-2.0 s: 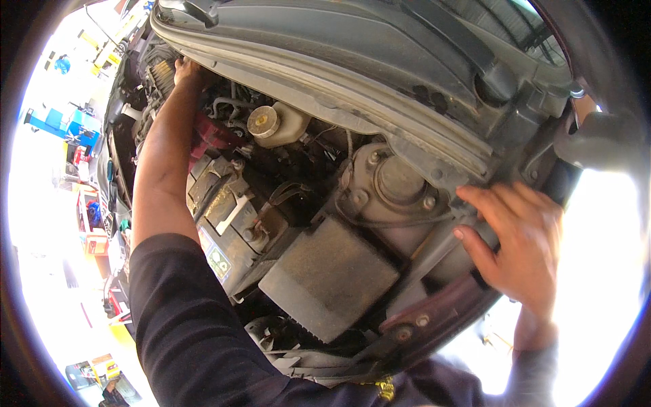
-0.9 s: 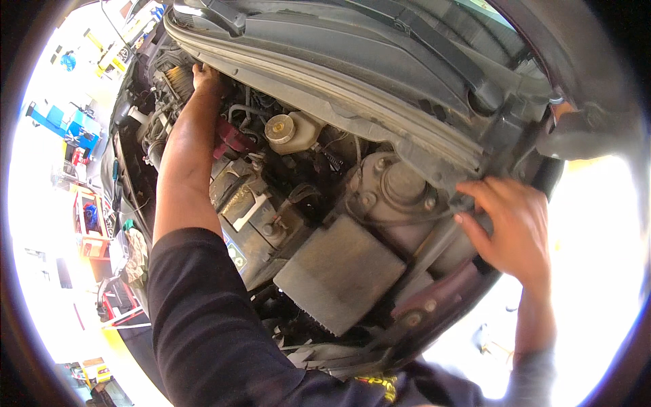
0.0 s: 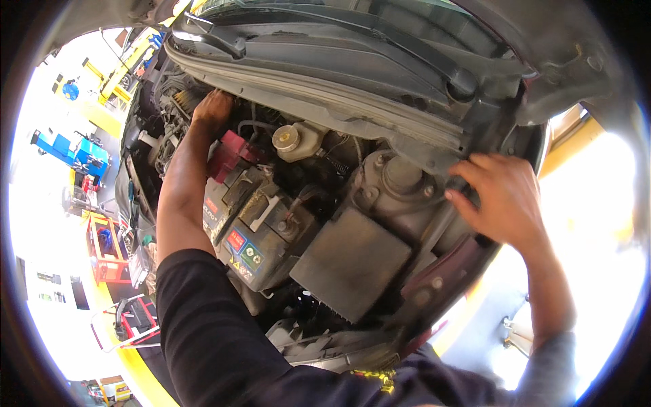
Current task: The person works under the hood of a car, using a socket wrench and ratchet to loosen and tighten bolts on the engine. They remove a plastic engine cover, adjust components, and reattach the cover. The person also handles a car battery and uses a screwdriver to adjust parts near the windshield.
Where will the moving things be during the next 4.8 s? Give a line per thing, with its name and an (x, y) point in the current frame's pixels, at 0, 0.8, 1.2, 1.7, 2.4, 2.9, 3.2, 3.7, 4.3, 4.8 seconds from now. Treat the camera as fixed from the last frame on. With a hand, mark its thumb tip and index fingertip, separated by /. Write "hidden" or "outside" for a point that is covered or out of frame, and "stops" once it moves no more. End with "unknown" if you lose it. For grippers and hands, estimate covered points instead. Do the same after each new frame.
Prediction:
ratchet wrench with blue-black handle: hidden (116, 233) (116, 233) (116, 233) (118, 208) (96, 223) (89, 154) (192, 96) (198, 95) (201, 95)
chrome extension bar: hidden hidden (124, 237) (124, 237) (124, 232) (109, 223) (99, 150) hidden hidden hidden
small chrome socket: hidden hidden hidden (110, 251) (111, 234) (103, 208) (86, 156) hidden hidden hidden
small metal bolt: hidden (95, 333) (131, 353) (115, 266) (134, 211) (130, 212) stops
left hand: (227, 102)/(231, 93) (101, 338)/(93, 329) (133, 354)/(129, 347) (117, 270)/(117, 262) (128, 215)/(135, 209) (124, 209)/(128, 203) (116, 154)/(122, 148) (239, 95)/(255, 91) (230, 91)/(246, 88) (223, 92)/(236, 93)
right hand: (457, 196)/(461, 175) (479, 149)/(475, 136) (175, 346)/(170, 327) (160, 282)/(158, 269) (138, 225)/(136, 224) (108, 233)/(108, 226) (112, 162)/(121, 147) (217, 91)/(232, 90) (221, 88)/(235, 93) (222, 92)/(240, 98)

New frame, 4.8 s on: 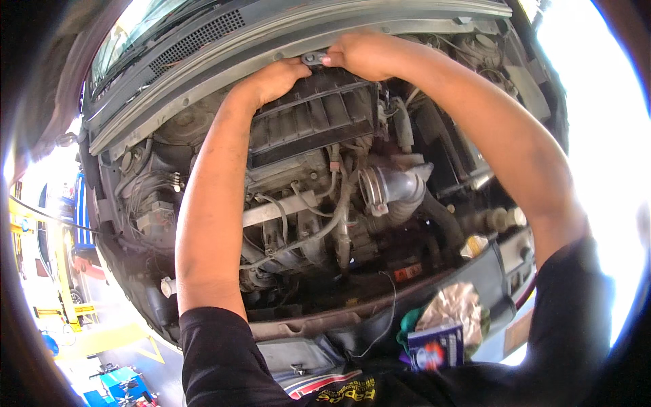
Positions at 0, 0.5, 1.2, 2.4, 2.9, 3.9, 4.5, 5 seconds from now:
ratchet wrench with blue-black handle: (323, 58) (317, 63) (347, 64) (330, 61) (340, 57) (360, 54) (399, 60) (526, 326)
chrome extension bar: hidden hidden hidden hidden (317, 61) (326, 54) (354, 48) (451, 282)
small chrome socket: hidden hidden hidden hidden hidden (327, 64) (340, 60) (445, 316)
left hand: (306, 69)/(306, 72) (307, 58)/(309, 65) (310, 66)/(307, 66) (303, 72)/(302, 74) (303, 70)/(302, 65) (310, 65)/(303, 55) (306, 68)/(307, 67) (434, 311)/(426, 308)
right hand: (322, 59)/(338, 61) (313, 63)/(332, 67) (356, 65)/(342, 58) (344, 62)/(329, 53) (346, 60)/(328, 51) (366, 59)/(353, 48) (388, 56)/(384, 50) (521, 300)/(467, 247)

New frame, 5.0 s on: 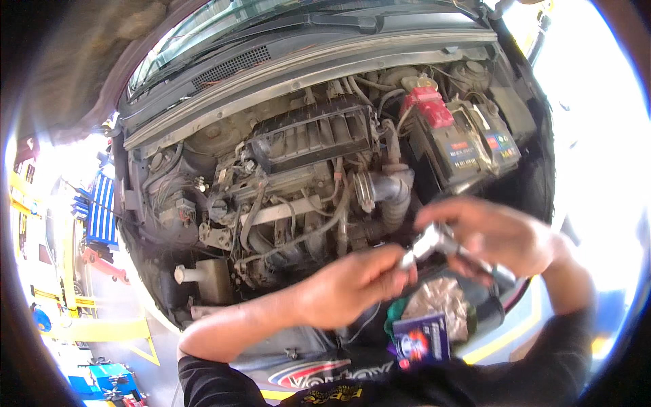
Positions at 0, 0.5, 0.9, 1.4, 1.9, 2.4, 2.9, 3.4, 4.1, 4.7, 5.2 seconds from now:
ratchet wrench with blue-black handle: (463, 252) outside (442, 391) (382, 379) (365, 383) (396, 376) (391, 298) (377, 241) (401, 153) (348, 90) (343, 90)
chrome extension bar: (420, 251) (382, 391) (413, 359) hidden hidden hidden (350, 354) stops
small chrome socket: (406, 263) outside (366, 391) (363, 359) hidden hidden hidden hidden (347, 146) hidden hidden
left hand: (405, 273)/(402, 276) outside outside (364, 369)/(351, 367) (365, 380)/(369, 359) (393, 363)/(375, 336) (389, 301)/(374, 278) (372, 257)/(369, 240) (350, 148)/(346, 140) (322, 94)/(319, 88) (322, 98)/(321, 101)
right hand: (463, 242)/(427, 217) outside (422, 391)/(414, 376) (388, 366)/(390, 364) (369, 385)/(378, 371) (399, 381)/(405, 360) (395, 299)/(406, 285) (377, 240)/(391, 235) (411, 158)/(402, 158) (364, 90)/(357, 87) (346, 87)/(354, 89)

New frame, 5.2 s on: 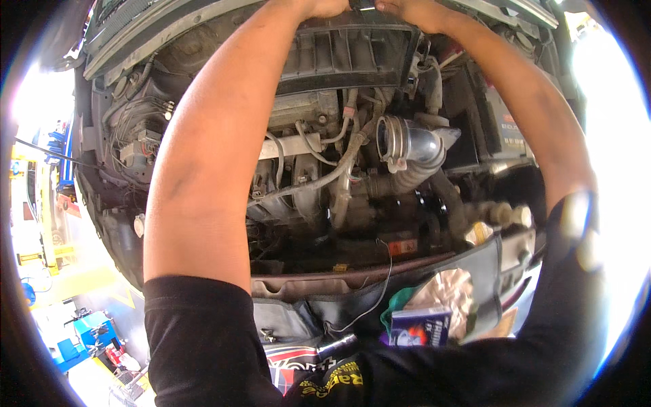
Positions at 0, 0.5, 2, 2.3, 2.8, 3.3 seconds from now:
ratchet wrench with blue-black handle: (368, 9) (350, 8) (344, 5) stops
left hand: (338, 13)/(334, 17) (341, 14)/(333, 12) (336, 13)/(327, 19) (327, 12)/(328, 13) (334, 15)/(327, 22) (331, 14)/(317, 20)
right hand: (374, 5)/(382, 11) (375, 9)/(376, 3) outside outside outside outside

